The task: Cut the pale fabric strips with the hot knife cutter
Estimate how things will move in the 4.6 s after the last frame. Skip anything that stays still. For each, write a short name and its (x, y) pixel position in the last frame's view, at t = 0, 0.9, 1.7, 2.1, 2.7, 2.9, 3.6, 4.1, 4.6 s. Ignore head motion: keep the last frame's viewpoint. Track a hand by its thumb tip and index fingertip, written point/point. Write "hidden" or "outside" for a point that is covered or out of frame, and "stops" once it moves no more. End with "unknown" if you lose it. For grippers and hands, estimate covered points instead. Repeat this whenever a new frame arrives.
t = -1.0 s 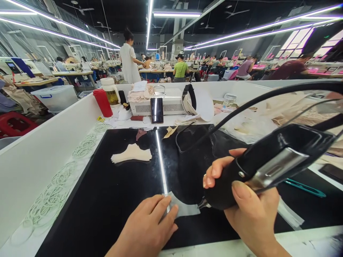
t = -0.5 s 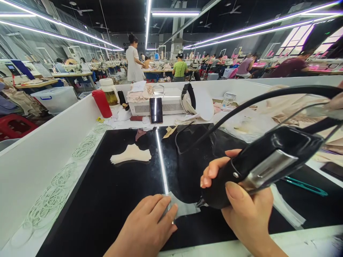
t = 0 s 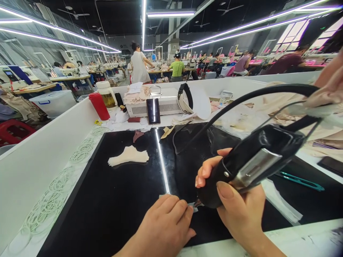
black hot knife cutter: (249, 166) (254, 162) (263, 169) (261, 166) (206, 173) (189, 181) (194, 189) (191, 191) (188, 190)
translucent grey fabric piece: (190, 207) (192, 207) (191, 207) (192, 208) (162, 215) (159, 218) (160, 218) (158, 219) (160, 232)
left hand: (200, 229)/(192, 207) (196, 230)/(192, 209) (196, 230)/(193, 210) (195, 230)/(195, 211) (147, 241)/(146, 224) (151, 236)/(151, 232) (150, 235)/(154, 235) (146, 249)/(151, 237) (149, 250)/(155, 238)
right hand: (218, 180)/(222, 158) (220, 173)/(226, 154) (224, 178)/(228, 160) (224, 188)/(227, 161) (172, 201)/(180, 174) (158, 204)/(169, 172) (159, 215)/(173, 177) (158, 211)/(171, 184) (155, 218)/(166, 188)

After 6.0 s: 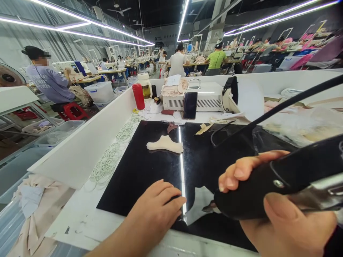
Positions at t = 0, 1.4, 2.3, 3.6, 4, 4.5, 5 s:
black hot knife cutter: (295, 182) (269, 174) (264, 195) (294, 163) (293, 164) (285, 178) (293, 205)
translucent grey fabric piece: (200, 202) (203, 209) (200, 207) (195, 204) stops
left hand: (180, 206)/(189, 202) (206, 243)/(212, 192) (205, 242)/(212, 197) (206, 239)/(202, 192) (208, 243)/(202, 191) (210, 242)/(205, 192) (209, 240)/(203, 191)
right hand: (257, 187)/(267, 162) (236, 174)/(247, 157) (247, 197)/(245, 169) (240, 172)/(251, 153) (240, 172)/(251, 157) (248, 184)/(254, 164) (271, 211)/(267, 177)

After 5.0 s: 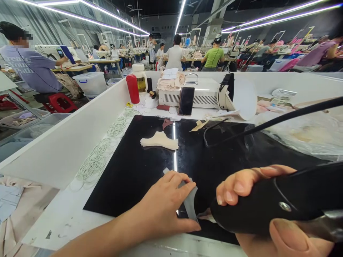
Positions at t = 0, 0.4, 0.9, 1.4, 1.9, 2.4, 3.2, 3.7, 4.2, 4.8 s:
black hot knife cutter: (295, 203) (295, 198) (314, 170) (303, 171) (303, 171) (303, 166) (302, 182) (312, 173) (300, 176) (296, 188)
translucent grey fabric piece: (189, 201) (190, 199) (199, 193) (197, 192) (195, 194) (196, 199) (196, 197) (199, 193) (198, 194) (194, 196)
left hand: (200, 233)/(197, 186) (198, 227)/(197, 187) (190, 199)/(195, 203) (190, 205)/(196, 204) (189, 196)/(198, 197) (189, 208)/(199, 200) (188, 207)/(198, 197) (188, 213)/(199, 202) (191, 218)/(200, 203) (195, 233)/(201, 203)
right hand: (273, 210)/(266, 174) (262, 202)/(265, 172) (275, 169)/(288, 152) (248, 180)/(257, 159) (248, 180)/(257, 159) (248, 176)/(258, 155) (263, 187)/(270, 164) (260, 179)/(270, 159) (247, 181)/(255, 163) (246, 195)/(248, 170)

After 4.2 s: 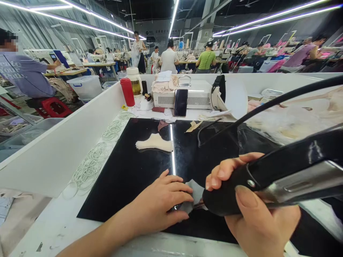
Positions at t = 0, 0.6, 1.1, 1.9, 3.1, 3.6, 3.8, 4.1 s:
black hot knife cutter: (281, 173) (278, 185) (325, 176) (342, 178) hidden (322, 141) stops
translucent grey fabric piece: (194, 195) (191, 197) (198, 200) (199, 197) (190, 194) (189, 191) (183, 191) (172, 181)
left hand: (188, 220)/(196, 204) (192, 235)/(197, 204) (201, 235)/(202, 207) (195, 228)/(200, 208) (184, 190)/(186, 188) (185, 191)/(185, 189) (181, 189)/(181, 187) (171, 177)/(168, 168)
right hand: (235, 180)/(243, 162) (234, 194)/(236, 170) (274, 177)/(282, 159) (277, 177)/(287, 161) unknown

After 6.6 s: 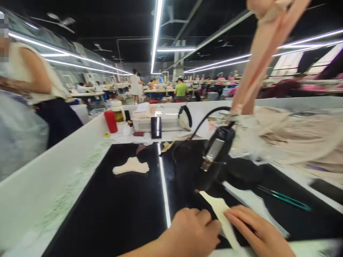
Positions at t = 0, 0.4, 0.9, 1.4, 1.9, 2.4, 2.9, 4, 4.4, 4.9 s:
translucent grey fabric piece: hidden hidden hidden (227, 195) (234, 170) (239, 221) (179, 224) (148, 212) (147, 207) (147, 207)
left hand: (224, 246)/(215, 231) (218, 241)/(216, 222) (217, 226)/(215, 233) (214, 227)/(215, 228) (219, 229)/(217, 228) (211, 225)/(215, 225) (180, 213)/(178, 211) (148, 196)/(150, 194) (142, 188)/(140, 185) (141, 188)/(140, 186)
right hand: (228, 221)/(225, 223) (228, 212)/(230, 228) (229, 213)/(231, 228) (226, 185)/(227, 198) (242, 161)/(236, 167) (252, 199)/(237, 212) (190, 212)/(188, 202) (169, 214)/(163, 213) (225, 206)/(221, 205) (237, 196)/(237, 196)

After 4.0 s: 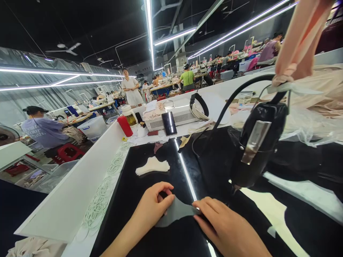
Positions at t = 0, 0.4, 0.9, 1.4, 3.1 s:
translucent grey fabric piece: hidden hidden hidden (281, 182) (192, 216)
left hand: (173, 195)/(174, 192) (165, 187)/(163, 184) (164, 188)/(163, 185) (165, 189)/(163, 186) (205, 238)/(201, 227)
right hand: (199, 213)/(192, 212) (270, 202)/(263, 200) (284, 188)/(283, 187) (295, 184)/(289, 189) unknown

